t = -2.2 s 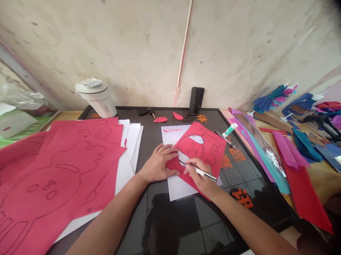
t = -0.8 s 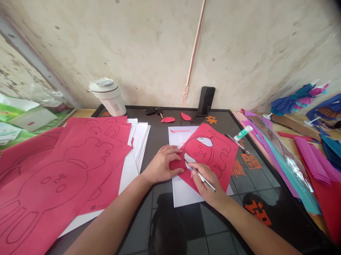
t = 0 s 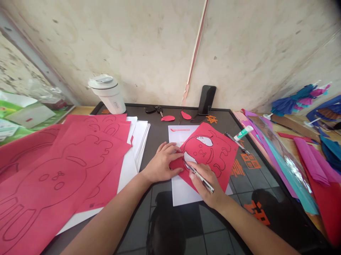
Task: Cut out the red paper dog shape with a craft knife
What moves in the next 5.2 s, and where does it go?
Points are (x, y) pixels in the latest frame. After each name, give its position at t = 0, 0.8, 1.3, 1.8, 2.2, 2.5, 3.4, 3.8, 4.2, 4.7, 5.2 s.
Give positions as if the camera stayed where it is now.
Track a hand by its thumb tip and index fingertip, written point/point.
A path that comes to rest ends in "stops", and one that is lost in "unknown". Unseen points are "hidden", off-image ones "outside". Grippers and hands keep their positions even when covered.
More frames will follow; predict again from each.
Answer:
silver craft knife: (200, 177) (200, 183) (201, 184) (203, 186) (204, 188) (203, 191) (205, 196) (205, 198) (207, 199) (213, 197) (217, 193)
right hand: (193, 173)/(187, 164) (194, 175)/(183, 165) (195, 175)/(184, 167) (196, 178)/(186, 170) (197, 180)/(186, 173) (197, 183)/(185, 175) (200, 189)/(187, 177) (199, 192)/(186, 179) (202, 193)/(189, 182) (207, 192)/(193, 183) (211, 190)/(197, 190)

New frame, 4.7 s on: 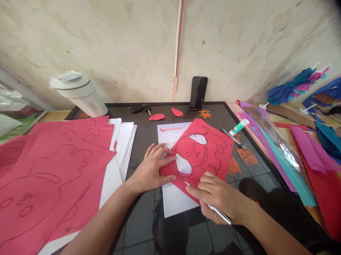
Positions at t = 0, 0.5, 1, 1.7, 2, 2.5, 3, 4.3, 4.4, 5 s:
silver craft knife: (208, 204) (211, 199) (214, 181) (210, 176) (206, 178) (205, 178) (206, 180) (213, 175) (214, 175) (216, 174)
left hand: (174, 176)/(177, 160) (174, 176)/(177, 159) (180, 186)/(181, 174) (176, 179)/(178, 175) (170, 175)/(176, 174) (169, 179)/(180, 176) stops
right hand: (201, 198)/(185, 190) (206, 196)/(190, 198) (208, 178)/(194, 176) (199, 179)/(195, 172) (194, 178)/(189, 174) (193, 180)/(188, 176) (195, 181)/(189, 177) (202, 179)/(196, 175) (203, 178)/(197, 175) (206, 177)/(200, 174)

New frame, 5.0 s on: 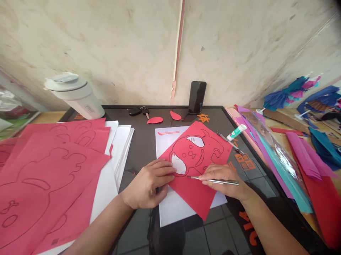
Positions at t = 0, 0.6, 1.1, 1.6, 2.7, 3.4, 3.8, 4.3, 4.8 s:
red paper sheet with dog outline: (192, 157) (192, 163) (190, 167) (187, 165) stops
silver craft knife: (214, 180) (219, 181) (216, 177) (210, 198) (207, 202) (203, 209) (203, 207) (200, 212) (201, 216)
left hand: (166, 184)/(177, 182) (175, 191)/(176, 191) (180, 195)/(186, 172) (180, 196)/(186, 173) (182, 205)/(189, 177) (181, 203)/(188, 176) stops
right hand: (204, 183)/(198, 181) (203, 174)/(200, 173) (202, 172)/(199, 173) (197, 187)/(194, 186) (195, 188)/(191, 188) (195, 194)/(188, 196) (193, 192)/(189, 195) (193, 195)/(188, 196) (193, 198)/(189, 202)

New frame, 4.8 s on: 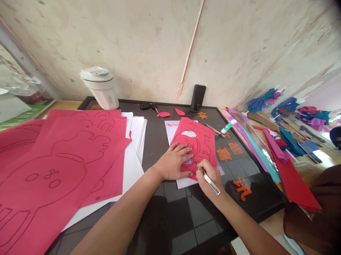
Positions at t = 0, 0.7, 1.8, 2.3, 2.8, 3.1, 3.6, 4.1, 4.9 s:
red paper sheet with dog outline: (193, 147) (193, 148) (192, 147) (200, 144) (198, 148) (195, 143) stops
silver craft knife: (208, 179) (209, 179) (214, 173) (212, 169) (216, 162) (215, 170) (211, 173) (216, 173) (209, 157)
left hand: (192, 174)/(194, 156) (192, 175)/(195, 157) (182, 148)/(178, 143) (180, 138)/(174, 134) (185, 162)/(183, 144) (181, 141)/(174, 138) (179, 135)/(178, 140) (178, 146)/(171, 140) (175, 149)/(172, 146)
right hand: (201, 168)/(198, 172) (200, 169)/(199, 172) (201, 178)/(198, 162) (200, 171)/(201, 152) (205, 165)/(208, 148) (203, 173)/(202, 156) (199, 179)/(197, 159) (205, 173)/(201, 160) (198, 155)/(193, 151)

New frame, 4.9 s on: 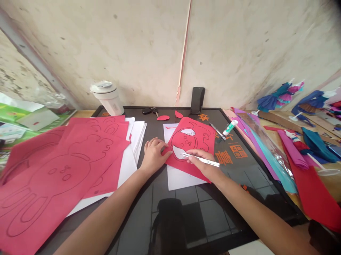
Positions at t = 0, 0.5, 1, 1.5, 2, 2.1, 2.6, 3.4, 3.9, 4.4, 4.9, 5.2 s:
silver craft knife: (202, 159) (195, 163) (197, 155) (192, 161) (193, 162) (194, 162) (192, 166) (192, 170) (194, 170) (196, 172) (199, 174) (198, 181)
left hand: (170, 151)/(168, 147) (171, 156)/(169, 152) (177, 159)/(175, 144) (178, 160)/(175, 143) (175, 162)/(177, 149) stops
right hand: (190, 157)/(187, 153) (183, 162)/(178, 160) (188, 148)/(181, 145) (182, 157)/(178, 154) (183, 157)/(178, 156) (184, 157)/(179, 156) (183, 160)/(178, 158) (185, 162)/(180, 163) (185, 162)/(180, 164) (188, 165)/(182, 166) (190, 168)/(183, 168) (189, 171)/(182, 170)

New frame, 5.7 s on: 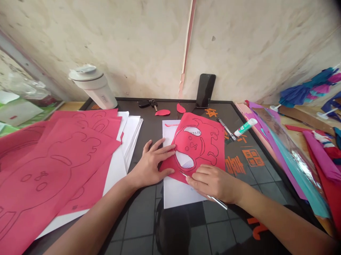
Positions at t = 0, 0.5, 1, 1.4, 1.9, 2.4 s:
silver craft knife: (205, 193) (212, 189) (215, 185) (219, 185) (208, 171) (207, 175)
left hand: (173, 170)/(177, 153) (173, 170)/(177, 152) (172, 170)/(177, 152) (173, 169)/(177, 152) (169, 157)/(167, 155) (169, 158)/(155, 138)
right hand: (192, 182)/(187, 183) (199, 179)/(192, 182) (203, 178)/(196, 181) (205, 181)/(197, 181) (198, 176)/(193, 163) (195, 178)/(191, 168)

